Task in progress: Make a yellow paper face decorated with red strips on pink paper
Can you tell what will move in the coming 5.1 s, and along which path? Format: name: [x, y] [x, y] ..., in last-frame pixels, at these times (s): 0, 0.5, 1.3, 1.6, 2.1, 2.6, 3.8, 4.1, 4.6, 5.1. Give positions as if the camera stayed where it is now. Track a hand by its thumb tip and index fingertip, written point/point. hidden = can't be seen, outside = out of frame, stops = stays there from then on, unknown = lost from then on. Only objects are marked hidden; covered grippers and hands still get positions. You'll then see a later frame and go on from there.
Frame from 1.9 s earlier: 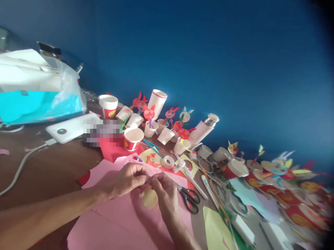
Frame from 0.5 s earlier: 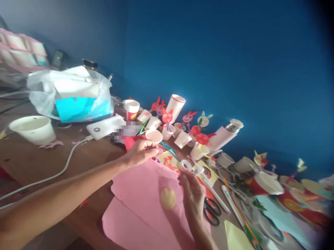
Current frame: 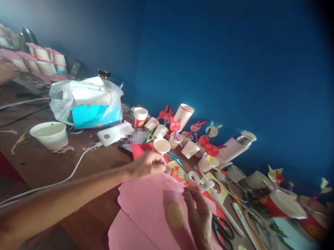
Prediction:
black-handled scissors: [215, 221] [215, 221] [215, 221] [215, 221] [215, 221] [215, 221] [210, 214] [218, 220] [222, 168] [207, 161]
small pink paper piece: [167, 167] [170, 195] [174, 195] [178, 191] [183, 188] [182, 190] [177, 178] [175, 174] [199, 146] [202, 142]
left hand: [164, 167]/[164, 170] [164, 197]/[164, 201] [178, 196]/[175, 200] [178, 191]/[178, 198] [182, 188]/[183, 194] [181, 188]/[181, 194] [178, 177]/[177, 180] [174, 173]/[173, 176] [198, 143]/[197, 147] [199, 141]/[202, 143]
right hand: [187, 192]/[184, 192] [176, 198]/[174, 204] [177, 195]/[175, 204] [181, 193]/[179, 203] [185, 190]/[182, 197] [184, 190]/[182, 200] [225, 230]/[213, 215] [234, 241]/[220, 220] [226, 190]/[208, 166] [207, 181]/[194, 159]

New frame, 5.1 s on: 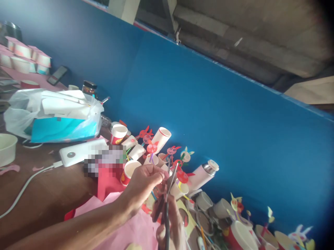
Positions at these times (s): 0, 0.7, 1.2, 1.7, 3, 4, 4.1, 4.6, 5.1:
black-handled scissors: [165, 199] [167, 202] [167, 203] [170, 203] [166, 204] [166, 205] [167, 205] [164, 206] [163, 207]
small pink paper piece: [166, 176] [168, 181] [168, 181] [171, 181] [168, 181] [167, 180] [168, 181] [165, 180] [164, 181]
left hand: [163, 175]/[167, 176] [165, 181]/[168, 181] [165, 181]/[169, 182] [170, 180]/[172, 179] [166, 184]/[167, 183] [166, 182]/[166, 184] [168, 182]/[167, 185] [163, 184]/[165, 184] [164, 185]/[163, 185]
right hand: [162, 223]/[159, 192] [163, 229]/[157, 198] [163, 231]/[159, 202] [166, 231]/[162, 198] [159, 231]/[159, 201] [160, 227]/[158, 204] [160, 228]/[158, 203] [157, 235]/[157, 203] [158, 233]/[155, 205]

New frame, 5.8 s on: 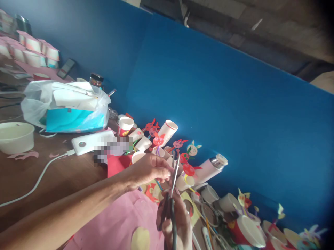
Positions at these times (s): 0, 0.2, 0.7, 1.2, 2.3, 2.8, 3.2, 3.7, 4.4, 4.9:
left hand: [172, 175]/[172, 174] [169, 174]/[170, 174] [165, 174]/[168, 175] [165, 175]/[167, 176] [170, 173]/[171, 173] [169, 173]/[169, 173] [170, 174]/[169, 173] [174, 172]/[172, 174] [169, 174]/[168, 174] [165, 174]/[167, 174]
right hand: [167, 222]/[164, 192] [163, 219]/[162, 193] [161, 217]/[158, 195] [162, 219]/[158, 196] [160, 215]/[161, 192] [159, 217]/[161, 193] [162, 218]/[160, 193] [164, 216]/[164, 191] [159, 220]/[159, 196] [156, 220]/[158, 196]

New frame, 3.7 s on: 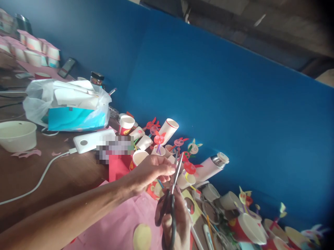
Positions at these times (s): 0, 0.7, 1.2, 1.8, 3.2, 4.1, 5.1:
small pink paper piece: [176, 167] [171, 170] [168, 169] [171, 168] [173, 170] [172, 169] [170, 162]
left hand: [175, 170]/[173, 172] [170, 172]/[169, 172] [166, 171]/[169, 172] [171, 171]/[170, 170] [173, 175]/[170, 174] [172, 171]/[172, 171] [169, 163]/[170, 170]
right hand: [166, 213]/[165, 188] [160, 217]/[160, 193] [157, 217]/[159, 194] [159, 213]/[160, 191] [165, 218]/[164, 192] [163, 219]/[161, 192] [162, 216]/[161, 194]

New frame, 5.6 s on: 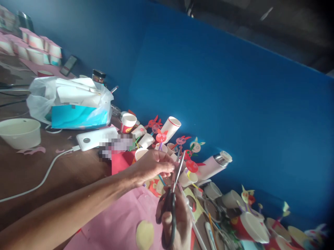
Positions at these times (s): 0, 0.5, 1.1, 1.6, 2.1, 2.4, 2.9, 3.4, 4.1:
small pink paper piece: [175, 166] [173, 166] [172, 166] [170, 165] [170, 165] [173, 159] [172, 166] [172, 166] [170, 166]
left hand: [176, 169]/[175, 169] [172, 168]/[172, 168] [171, 169]/[172, 169] [169, 169]/[170, 169] [168, 168]/[170, 170] [171, 163]/[173, 168] [172, 169]/[172, 169] [171, 169]/[170, 169] [168, 169]/[169, 171]
right hand: [167, 213]/[167, 188] [164, 214]/[162, 190] [165, 216]/[162, 191] [165, 215]/[161, 192] [163, 214]/[161, 191] [164, 212]/[165, 190] [163, 214]/[163, 190] [164, 215]/[161, 190] [165, 216]/[161, 192]

